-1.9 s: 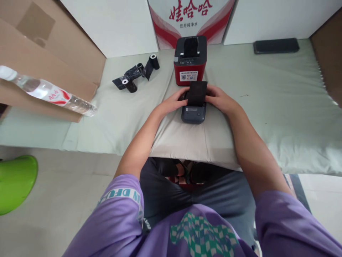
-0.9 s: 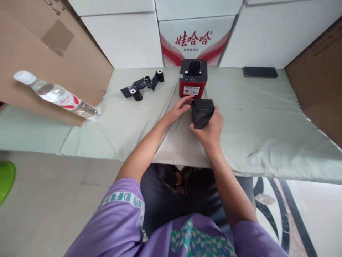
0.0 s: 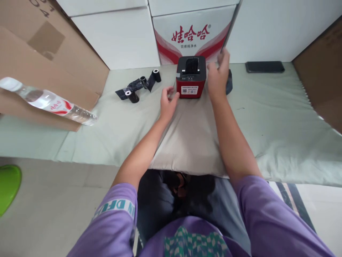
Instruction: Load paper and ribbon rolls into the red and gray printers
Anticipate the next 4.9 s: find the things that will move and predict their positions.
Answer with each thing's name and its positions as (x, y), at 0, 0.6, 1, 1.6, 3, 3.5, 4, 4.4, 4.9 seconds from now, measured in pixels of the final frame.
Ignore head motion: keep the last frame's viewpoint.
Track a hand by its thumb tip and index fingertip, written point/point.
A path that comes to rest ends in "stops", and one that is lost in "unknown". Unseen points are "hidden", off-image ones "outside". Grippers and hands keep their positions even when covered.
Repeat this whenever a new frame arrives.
red printer with black lid: (191, 77) (190, 77) (200, 109) (195, 111) stops
left hand: (178, 93)/(176, 89) (177, 92)/(177, 85) (184, 96)/(172, 114) (179, 101)/(173, 113) (184, 115)/(190, 95) (184, 119)/(189, 100) (187, 120)/(190, 103) (183, 118)/(188, 101) (184, 118)/(191, 94)
right hand: (208, 62)/(217, 45) (196, 71)/(195, 68) (208, 117)/(206, 107) (204, 127)/(211, 110) (157, 210)/(166, 200) (156, 206)/(156, 199) stops

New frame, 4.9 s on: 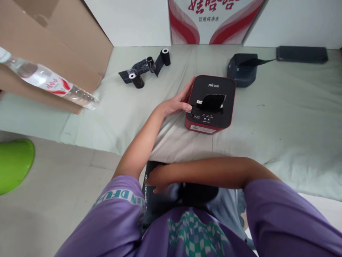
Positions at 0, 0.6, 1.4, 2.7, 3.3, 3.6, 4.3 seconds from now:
white roll with black trailing strip: hidden (208, 103) (208, 103) (210, 103) (126, 8) (136, 54) (152, 78)
left hand: (193, 110)/(204, 83) (192, 109)/(203, 79) (191, 110)/(197, 75) (204, 105)/(211, 105) (138, 22)/(129, 10) (145, 56)/(132, 53) (165, 82)/(154, 73)

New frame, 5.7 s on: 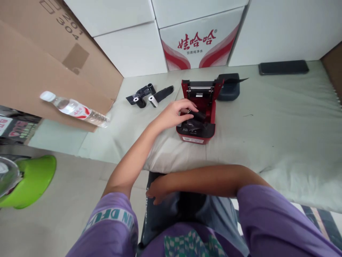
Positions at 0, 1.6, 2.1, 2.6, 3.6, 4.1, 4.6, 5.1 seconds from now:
left hand: (194, 116)/(197, 114) (200, 125)/(193, 127) (201, 117)/(197, 120) (207, 90)/(211, 75) (202, 113)/(196, 123) (200, 112)/(200, 121) (191, 97)/(194, 104) (190, 119)/(187, 103)
right hand: (155, 205)/(156, 200) (153, 206)/(155, 199) (154, 205)/(155, 197) (153, 205)/(154, 195) (156, 205)/(165, 199) unknown

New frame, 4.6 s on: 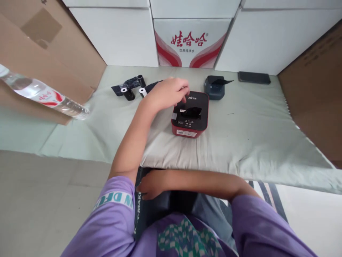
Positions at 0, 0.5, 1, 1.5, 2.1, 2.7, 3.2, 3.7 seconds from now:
small gray printer: (215, 88) (215, 88) (215, 88) (215, 88) (213, 88) (193, 111) (191, 115) (196, 116)
red printer with black lid: (190, 115) (191, 112) (188, 73) (186, 78) stops
left hand: (187, 92)/(188, 99) (185, 114)/(181, 98) (183, 69)/(178, 57) (174, 57)/(166, 47) (187, 108)/(192, 105) (180, 106)/(186, 103) (182, 107)/(184, 107) (184, 111)/(186, 105)
right hand: (142, 199)/(147, 194) (186, 132)/(198, 115) (184, 87)/(195, 74) (197, 88)/(201, 79) (206, 94)/(221, 90) (184, 120)/(201, 112) (184, 136)/(192, 129) (199, 129)/(204, 100)

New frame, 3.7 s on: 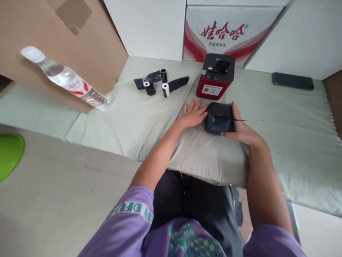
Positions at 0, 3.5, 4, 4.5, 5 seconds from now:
small gray printer: (219, 119) (212, 126) (215, 127) (215, 131) (215, 131)
left hand: (205, 112)/(207, 105) (205, 103)/(207, 91) (211, 101)/(206, 105) (218, 118)/(216, 121) (218, 118)/(214, 123)
right hand: (220, 134)/(230, 102) (222, 133)/(229, 101) (229, 116)/(235, 105) (241, 107)/(235, 106) (250, 105)/(236, 104)

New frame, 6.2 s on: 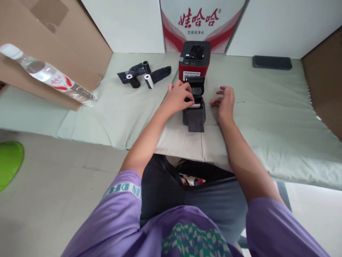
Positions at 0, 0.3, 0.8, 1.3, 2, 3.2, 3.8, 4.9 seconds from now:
white roll with black trailing strip: (194, 105) (195, 104) (194, 98) (185, 81) (175, 79) (147, 72) (133, 78) (132, 89)
left hand: (195, 102)/(194, 103) (191, 106)/(191, 103) (191, 101)/(193, 97) (191, 83)/(184, 79) (183, 74)/(179, 75) (130, 57)/(146, 68) (143, 78)/(133, 80) (137, 87)/(129, 90)

